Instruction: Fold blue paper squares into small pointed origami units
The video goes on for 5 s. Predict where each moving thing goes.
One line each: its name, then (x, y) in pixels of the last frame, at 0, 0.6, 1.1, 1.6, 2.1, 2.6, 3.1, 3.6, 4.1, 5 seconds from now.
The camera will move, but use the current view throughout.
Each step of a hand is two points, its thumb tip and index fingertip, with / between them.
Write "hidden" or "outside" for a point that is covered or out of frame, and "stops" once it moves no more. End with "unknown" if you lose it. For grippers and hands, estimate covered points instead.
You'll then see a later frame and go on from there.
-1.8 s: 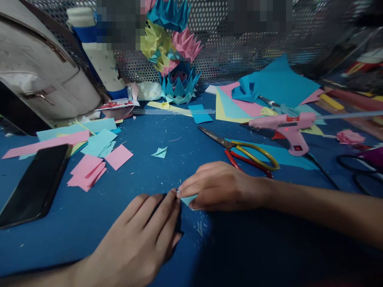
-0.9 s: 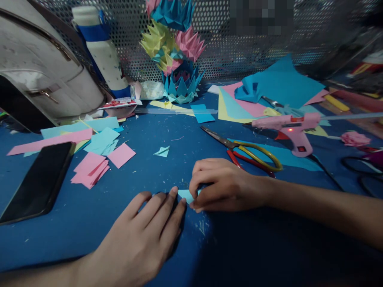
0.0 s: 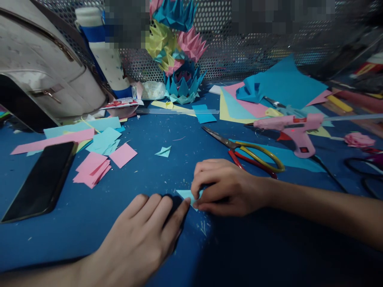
light blue folded paper: (189, 195) (190, 198) (193, 197) (193, 198) (193, 198) (193, 199) (193, 200) (193, 200) (191, 198) (197, 201)
left hand: (176, 219)/(189, 200) (175, 219)/(176, 193) (180, 221)/(182, 198) (178, 220)/(180, 197) (180, 220)/(181, 193) (177, 220)/(179, 193) (174, 216)/(179, 192) (170, 220)/(183, 198) (168, 218)/(191, 201) (177, 221)/(193, 206)
right hand: (198, 210)/(205, 210) (198, 209)/(205, 210) (199, 211)/(204, 210) (199, 215)/(202, 208) (200, 212)/(202, 208) (200, 215)/(201, 209) (200, 215)/(203, 211) (202, 215)/(204, 211) (200, 208)/(202, 205) (215, 197)/(228, 198)

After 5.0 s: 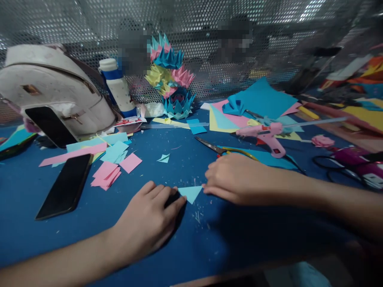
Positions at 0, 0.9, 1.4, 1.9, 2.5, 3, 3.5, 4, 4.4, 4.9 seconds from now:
light blue folded paper: (191, 194) (191, 195) (189, 189) (182, 168) (184, 174) (191, 188) (190, 186) (187, 187) stops
left hand: (176, 208)/(188, 198) (188, 197)/(184, 189) (185, 183)/(181, 189) (179, 166)/(177, 173) (181, 188)/(179, 192) (182, 193)/(189, 189) (183, 210)/(192, 199) (181, 209)/(195, 198) (181, 207)/(194, 198) (182, 205)/(194, 199)
right hand: (205, 190)/(217, 192) (194, 197)/(193, 188) (189, 185)/(193, 186) (192, 166)/(190, 168) (188, 176)/(189, 172) (194, 178)/(191, 184) (197, 188)/(198, 191) (190, 186)/(194, 185) (187, 186)/(191, 186) (187, 185)/(190, 185)

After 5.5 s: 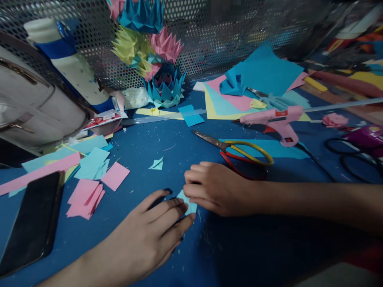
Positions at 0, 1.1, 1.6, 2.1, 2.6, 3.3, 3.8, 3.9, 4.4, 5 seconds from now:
left hand: (184, 235)/(197, 217) (177, 236)/(195, 222) (174, 234)/(197, 218) (174, 239)/(198, 216) (177, 236)/(196, 215) (186, 216)/(190, 211) (186, 215)/(189, 214) (180, 230)/(192, 222) (170, 276)/(184, 228) (172, 278)/(189, 220)
right hand: (188, 200)/(191, 197) (187, 200)/(190, 197) (189, 198)/(191, 194) (200, 206)/(195, 199) (208, 199)/(206, 198) (202, 206)/(204, 204) (206, 204)/(200, 206) (207, 207)/(200, 208) stops

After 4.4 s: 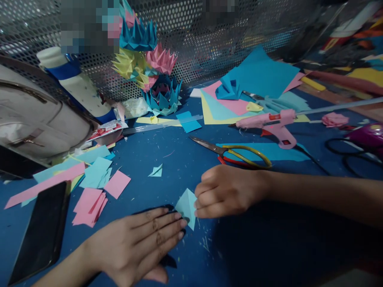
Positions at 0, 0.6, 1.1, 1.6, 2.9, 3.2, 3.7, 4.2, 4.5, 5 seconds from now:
left hand: (168, 285)/(182, 235) (171, 286)/(187, 227) outside/(189, 226) (177, 266)/(191, 225) outside/(194, 219) outside/(192, 221) outside/(191, 227) outside/(193, 227) outside/(193, 228) outside/(195, 228)

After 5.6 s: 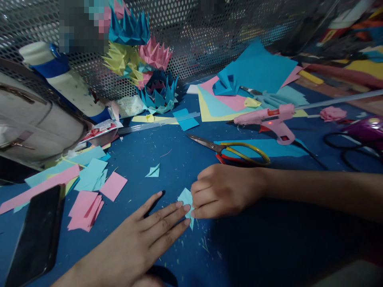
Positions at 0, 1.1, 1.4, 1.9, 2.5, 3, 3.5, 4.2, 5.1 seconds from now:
left hand: outside/(189, 225) outside/(191, 223) outside/(195, 230) (176, 270)/(193, 228) outside/(191, 228) outside/(191, 229) (177, 272)/(194, 233) outside/(197, 240) (188, 285)/(198, 234)
right hand: (201, 215)/(196, 212) (202, 216)/(197, 212) (202, 216)/(196, 212) (203, 217)/(197, 213) (203, 216)/(196, 214) (203, 217)/(194, 215) (204, 218)/(194, 217) (195, 223)/(184, 213) (186, 189)/(178, 187)

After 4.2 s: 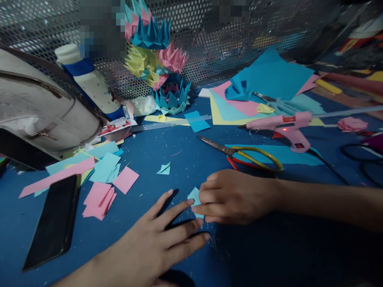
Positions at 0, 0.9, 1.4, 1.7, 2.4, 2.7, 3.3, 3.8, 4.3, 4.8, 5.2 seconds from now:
light blue folded paper: (196, 203) (200, 207) (199, 208) (199, 206) (200, 208) (200, 208) (199, 212) (200, 212) (200, 209) stops
left hand: outside/(208, 238) (199, 280)/(209, 233) (197, 261)/(208, 234) (194, 255)/(207, 232) (193, 256)/(206, 232) (192, 257)/(206, 232) (200, 258)/(202, 217) (198, 258)/(197, 214) (199, 263)/(198, 214) (199, 264)/(198, 216) (197, 257)/(200, 216)
right hand: (207, 221)/(195, 211) (198, 188)/(190, 186) (198, 200)/(196, 194) (196, 202)/(196, 189) (197, 195)/(190, 196) (198, 198)/(200, 196) (196, 205)/(195, 202) (200, 207)/(194, 206) (201, 205)/(199, 201) (211, 203)/(224, 203) (205, 207)/(203, 202)

